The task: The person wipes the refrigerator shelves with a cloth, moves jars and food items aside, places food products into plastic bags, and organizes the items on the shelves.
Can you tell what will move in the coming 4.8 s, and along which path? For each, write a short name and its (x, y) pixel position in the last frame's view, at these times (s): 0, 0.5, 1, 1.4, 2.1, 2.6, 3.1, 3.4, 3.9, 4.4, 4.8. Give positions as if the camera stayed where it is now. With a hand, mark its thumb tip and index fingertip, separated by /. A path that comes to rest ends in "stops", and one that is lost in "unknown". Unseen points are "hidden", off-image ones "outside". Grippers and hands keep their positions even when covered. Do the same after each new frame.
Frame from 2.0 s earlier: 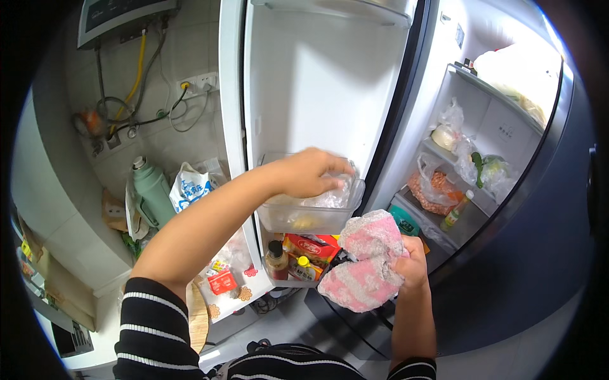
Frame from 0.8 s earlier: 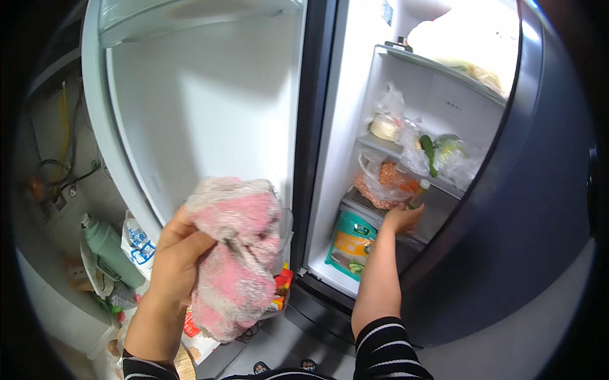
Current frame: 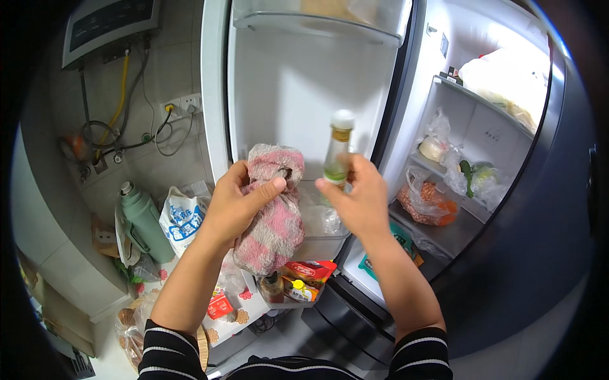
pink and white cloth: (271, 211) (273, 221) (276, 229) (295, 246) (416, 156) (376, 277) (356, 305) (345, 315) (319, 316) (309, 314) (306, 316)
glass bottle with green label: (337, 157) (326, 178) (329, 185) stops
sauce bottle with dark cap: (272, 286) (272, 286) (272, 286) (272, 286) (272, 286) (272, 286) (266, 273) (265, 281) (248, 293) (276, 279) (272, 271)
left hand: (282, 180)/(273, 167) (287, 196)/(274, 178) (289, 205)/(279, 185) (302, 223)/(308, 182) (296, 265)/(287, 229) (269, 245)/(264, 212) (278, 287)/(257, 268) (278, 291)/(262, 273) (269, 303)/(245, 277) (286, 294)/(271, 270) (285, 288)/(269, 264)
right hand: (322, 182)/(337, 165) (320, 195)/(347, 166) (337, 204)/(342, 201) (287, 261)/(325, 180) (422, 158)/(465, 113) (385, 277)/(400, 257) (367, 301)/(372, 289) (351, 308)/(357, 305) (319, 308)/(319, 299) (307, 305)/(311, 291) (304, 307)/(309, 288)

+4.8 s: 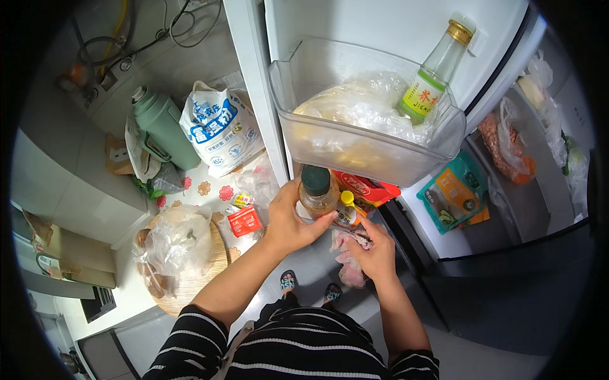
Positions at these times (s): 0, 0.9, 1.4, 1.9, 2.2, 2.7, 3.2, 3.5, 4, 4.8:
pink and white cloth: (349, 256) (351, 258) (359, 269) (259, 225) (244, 215) (242, 231) stops
sauce bottle with dark cap: (318, 192) (315, 195) (311, 204) stops
green and orange brown sugar packets: (454, 193) (454, 193) (454, 193) (454, 193) (454, 193) (454, 194) (548, 200) (502, 10) outside outside
left hand: (331, 217)/(314, 180) (322, 216)/(309, 181) (316, 227)/(284, 195) (258, 221)/(252, 210) (245, 216)/(219, 195) (373, 265)/(382, 255) (408, 277)/(426, 260) (372, 47)/outside (323, 68)/(281, 1) (324, 79)/(318, 39)
right hand: (349, 241)/(360, 216) (348, 239)/(357, 212) (361, 245)/(366, 232) (316, 262)/(311, 251) (355, 258)/(355, 250) (445, 210)/(452, 216) (536, 241)/(539, 229) (537, 89)/(528, 85) (442, 62)/(471, 42) (441, 108)/(455, 88)

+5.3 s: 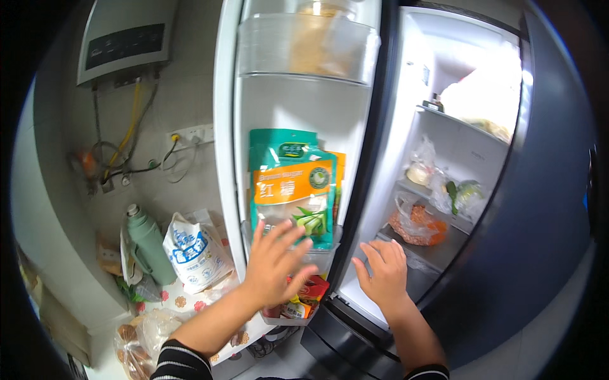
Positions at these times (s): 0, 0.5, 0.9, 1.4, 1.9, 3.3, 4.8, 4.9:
large white plastic bag of produce: (481, 103) (481, 103) (481, 103) (481, 103) (481, 103) (489, 98) (517, 151) (521, 158)
fridge door with three clear bins: (293, 138) (293, 138) (293, 138) (301, 136) (288, 141) (293, 125) stops
dark blue fridge door with sticker: (533, 223) (541, 233) (548, 262) hidden hidden (389, 374) stops
left hand: (312, 270)/(309, 243) (319, 281)/(321, 251) (236, 252)/(201, 222) (237, 250)/(232, 232) (259, 311)/(225, 268) (470, 110)/(463, 113) (437, 104)/(466, 100) (446, 112)/(472, 106)
right hand: (356, 261)/(365, 246) (399, 326)/(406, 321) (390, 359)/(399, 351) outside outside (490, 121)/(504, 111) (485, 228)/(516, 221) (488, 228)/(521, 218)

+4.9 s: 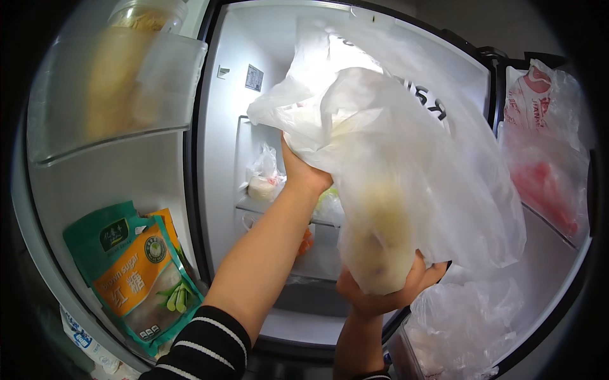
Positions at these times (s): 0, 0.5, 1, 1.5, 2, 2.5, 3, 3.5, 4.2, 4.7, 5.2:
large white plastic bag of produce: (385, 161) (362, 235) (331, 359) outside (128, 371) (135, 364) (132, 375) (133, 373) (137, 376) stops
fridge door with three clear bins: (105, 190) (105, 190) (105, 190) (105, 190) (105, 190) (105, 190) (105, 190) (105, 190) (267, 258) (135, 203) (103, 180)
left hand: (284, 121)/(318, 107) (286, 239)/(324, 226) (276, 370)/(301, 365) outside outside/(121, 375) outside/(126, 373) outside outside outside/(142, 366) outside/(264, 375) (212, 372)/(212, 365)
right hand: (354, 254)/(396, 237) (333, 322)/(373, 307) outside outside outside outside/(172, 370) outside outside outside/(285, 363) outside/(263, 374) (316, 208)/(340, 192)

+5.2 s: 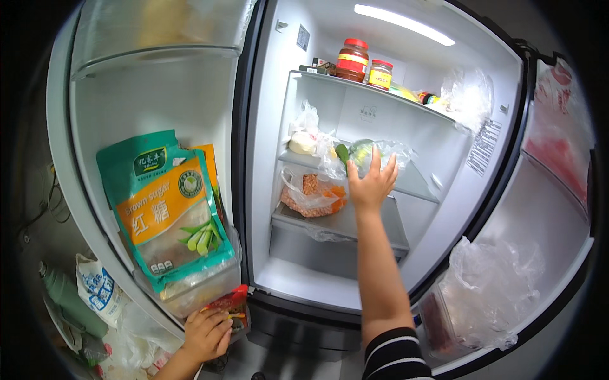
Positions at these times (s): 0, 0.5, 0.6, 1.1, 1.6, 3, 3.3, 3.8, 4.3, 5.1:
clear bag of green peppers: (383, 157) (392, 163) (393, 161) (398, 151) stops
small red-lidded jar with yellow label: (380, 75) (380, 75) (380, 75) (380, 75) (380, 75) (374, 79) (408, 89) (412, 90) (418, 89) (418, 89)
left hand: (229, 332)/(230, 324) (263, 327)/(261, 315) (286, 301)/(285, 289) (337, 167)/(334, 156) (352, 151)/(339, 147) (353, 102)/(358, 87) (348, 102)/(354, 88) (346, 104)/(355, 88) (342, 106)/(345, 86) (339, 105)/(344, 87)
right hand: (353, 165)/(376, 151) (386, 179)/(389, 170) (382, 169)/(390, 158) (357, 177)/(356, 171) (384, 136)/(384, 131) (365, 77)/(379, 61) (406, 86)/(417, 72) (405, 90)/(422, 76) (359, 76)/(349, 59) (365, 72)/(360, 60)

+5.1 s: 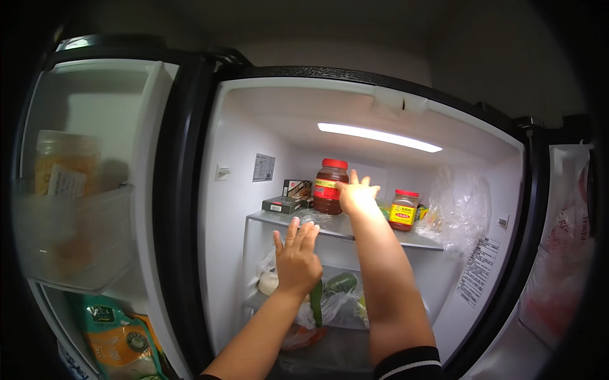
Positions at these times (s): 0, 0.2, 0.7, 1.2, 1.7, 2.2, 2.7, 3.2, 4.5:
pink and white cloth: hidden hidden hidden hidden hidden hidden outside (382, 211) (329, 224)
left hand: (308, 252)/(315, 230) (312, 260)/(309, 232) outside unknown
right hand: (343, 198)/(339, 182) (354, 194)/(350, 171) (298, 324)/(312, 301) outside outside unknown

